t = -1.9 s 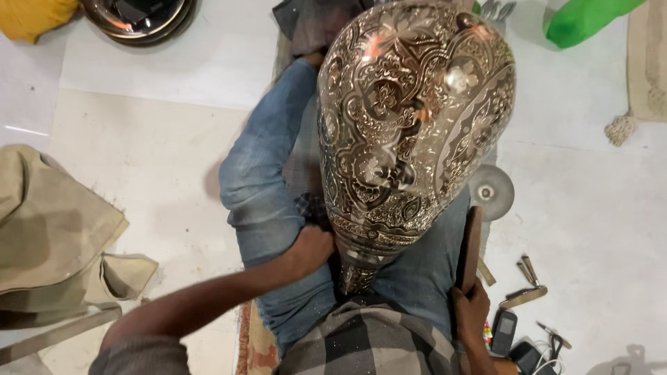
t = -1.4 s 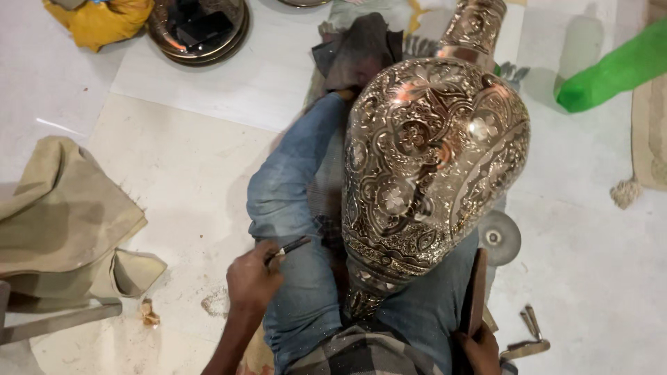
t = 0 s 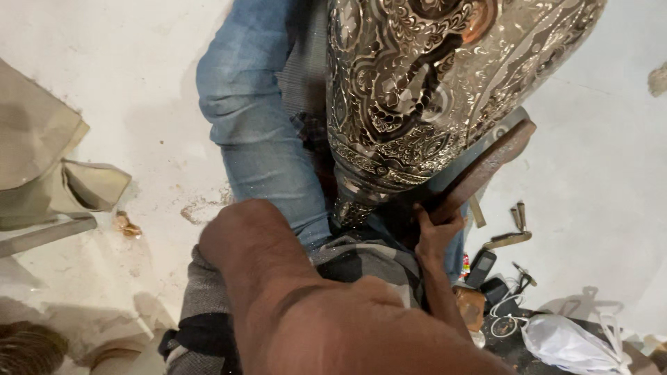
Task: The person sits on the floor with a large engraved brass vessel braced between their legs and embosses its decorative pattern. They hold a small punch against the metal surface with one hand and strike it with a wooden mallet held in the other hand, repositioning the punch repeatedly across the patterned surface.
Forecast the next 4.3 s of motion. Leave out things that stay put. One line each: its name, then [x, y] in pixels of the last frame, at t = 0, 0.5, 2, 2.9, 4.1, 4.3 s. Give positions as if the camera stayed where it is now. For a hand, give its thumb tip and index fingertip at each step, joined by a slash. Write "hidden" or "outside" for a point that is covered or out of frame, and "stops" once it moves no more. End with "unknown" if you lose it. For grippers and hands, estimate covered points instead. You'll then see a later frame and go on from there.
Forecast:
wooden mallet stick: [482, 172] [478, 169] [474, 160] [488, 165] [498, 161] [495, 161]
small dark metal punch: hidden hidden [399, 68] [419, 118] [422, 124] [423, 123]
left hand: [371, 337]/[393, 331] [381, 320]/[401, 317] [397, 92]/[408, 48] [384, 110]/[430, 105] [392, 110]/[437, 107] [395, 110]/[438, 109]
right hand: [416, 199]/[441, 193] [416, 198]/[438, 190] [429, 200]/[441, 194] [475, 200]/[494, 196] [508, 187]/[520, 189] [508, 187]/[521, 187]

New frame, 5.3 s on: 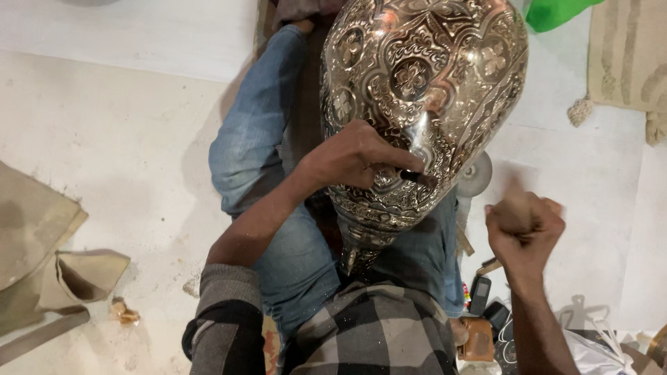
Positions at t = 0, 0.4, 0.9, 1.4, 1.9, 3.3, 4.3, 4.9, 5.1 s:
wooden mallet stick: [515, 206] [508, 200] [496, 217] [457, 212] [465, 204] [502, 225] [466, 211] [466, 216] [538, 264]
left hand: [378, 166]/[421, 165] [378, 166]/[417, 162] [379, 172]/[418, 171] [383, 169]/[414, 162] [379, 166]/[410, 176] stops
right hand: [487, 219]/[499, 215] [487, 215]/[506, 225] [484, 217]/[492, 217] [435, 233]/[441, 232] [458, 221]/[469, 219] [479, 214]/[489, 212] [483, 214]/[493, 215] [480, 218]/[486, 226] [475, 214]/[487, 222]

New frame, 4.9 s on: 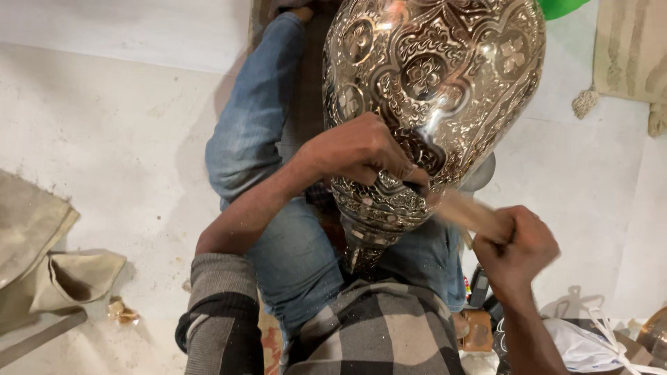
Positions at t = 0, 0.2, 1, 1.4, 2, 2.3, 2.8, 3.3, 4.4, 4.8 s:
wooden mallet stick: [473, 216] [547, 265] [481, 198] [580, 221] [559, 209] [513, 199] [490, 197] [481, 193] [452, 224] [464, 154]
small dark metal punch: [415, 186] [415, 187] [416, 172] [412, 169] [416, 170] [416, 171] [416, 172] [414, 172] [412, 154] [421, 166]
left hand: [377, 171]/[422, 175] [383, 171]/[421, 173] [377, 156]/[417, 162] [379, 156]/[412, 160] [382, 157]/[410, 162] [377, 156]/[402, 166] [378, 159]/[415, 162] [377, 159]/[420, 163] [386, 156]/[418, 143] [393, 164]/[424, 158]
right hand: [488, 217]/[494, 225] [483, 214]/[495, 221] [458, 220]/[467, 221] [494, 205]/[508, 217] [494, 208]/[506, 206] [494, 206]/[502, 210] [493, 206]/[502, 214] [492, 210]/[501, 212] [415, 252]/[422, 253] [481, 216]/[502, 193]

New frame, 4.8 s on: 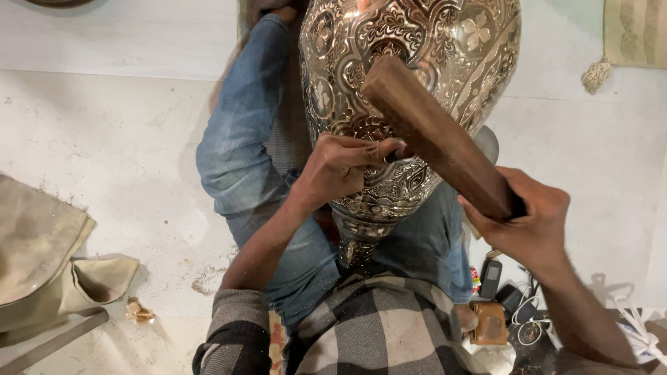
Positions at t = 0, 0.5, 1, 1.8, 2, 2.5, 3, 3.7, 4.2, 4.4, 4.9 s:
wooden mallet stick: [443, 139] [452, 137] [443, 133] [426, 148] [432, 146] [424, 149] [452, 173] [465, 135] [420, 144] [409, 111] [395, 124]
small dark metal punch: [396, 154] [398, 154] [400, 155] [392, 162] [395, 161] [391, 162] [399, 173] [386, 147] [379, 162] [379, 150] [381, 154]
left hand: [370, 154]/[397, 145] [359, 159]/[395, 148] [364, 158]/[396, 147] [362, 163]/[394, 153] [362, 163]/[394, 153] [361, 163]/[396, 153] [362, 173]/[408, 162] [369, 148]/[388, 128] [364, 152]/[384, 135] [366, 150]/[382, 140] [362, 151]/[383, 141]
right hand: [464, 202]/[484, 176] [478, 188]/[490, 174] [486, 196]/[493, 173] [482, 198]/[492, 178] [486, 203]/[494, 180] [480, 198]/[493, 181] [470, 217]/[487, 201] [448, 216]/[462, 205] [497, 191]/[513, 167] [493, 195]/[504, 164] [493, 190]/[498, 158]

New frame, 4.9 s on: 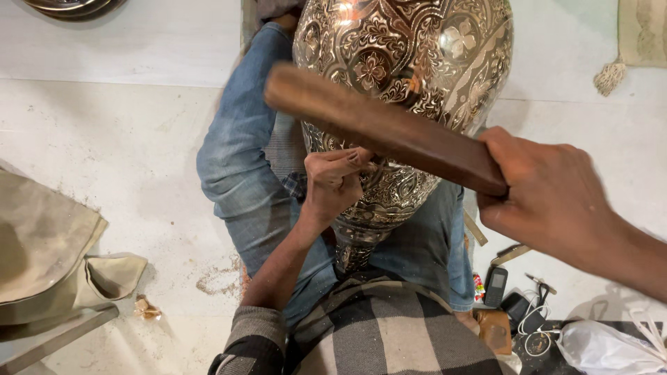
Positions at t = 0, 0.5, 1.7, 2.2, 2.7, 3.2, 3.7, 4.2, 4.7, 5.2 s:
wooden mallet stick: [386, 130] [390, 136] [387, 133] [425, 109] [424, 159] [471, 130] [405, 83] [361, 131] [343, 102] [352, 111]
small dark metal punch: [373, 159] [375, 161] [375, 163] [380, 157] [395, 178] [360, 141] [366, 147] [357, 162] [361, 154] [366, 156]
left hand: [355, 157]/[374, 147] [356, 158]/[375, 149] [360, 160]/[379, 151] [352, 164]/[375, 153] [361, 174]/[404, 167] [365, 159]/[364, 134] [350, 161]/[359, 136] stops
right hand: [483, 197]/[489, 165] [478, 194]/[483, 157] [475, 194]/[480, 159] [474, 202]/[478, 164] [466, 221]/[481, 204] [438, 221]/[451, 205] [476, 197]/[476, 154] [486, 198]/[482, 152] [489, 187]/[487, 151] [491, 183]/[485, 146]

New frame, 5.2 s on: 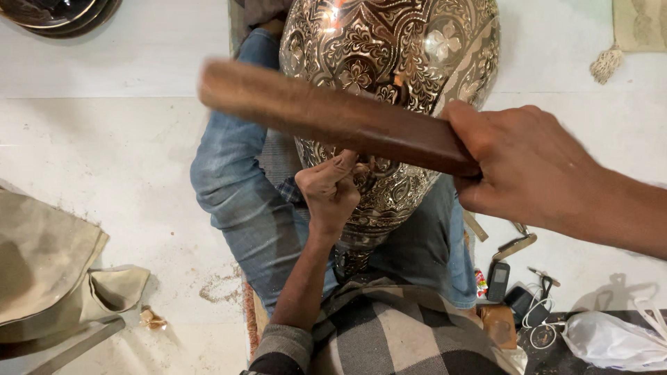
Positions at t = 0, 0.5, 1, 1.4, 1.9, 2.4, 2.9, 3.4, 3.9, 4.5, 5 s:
wooden mallet stick: [340, 117] [357, 128] [329, 88] [356, 120] [376, 101] [297, 103] [289, 124] [315, 130] [337, 132] [320, 116] [338, 105]
small dark metal punch: [359, 159] [363, 160] [368, 154] [329, 146] [344, 146] [350, 156] [349, 172] [350, 170] [352, 167] [353, 166] [340, 145]
left hand: [344, 167]/[355, 143] [348, 164]/[358, 144] [348, 171]/[359, 146] [347, 159]/[345, 136] [356, 155]/[351, 140] [346, 172]/[340, 138] [347, 172]/[337, 149] [351, 164]/[352, 143] [348, 173]/[352, 140] [352, 170]/[352, 148] [361, 159]/[349, 141]
right hand: [483, 183]/[476, 146] [475, 180]/[469, 138] [467, 190]/[459, 144] [464, 195]/[461, 161] [478, 184]/[461, 144] [472, 179]/[458, 125] [459, 182]/[441, 119] [480, 174]/[460, 123] [469, 170]/[454, 120] [471, 169]/[454, 105] [489, 164]/[478, 105]

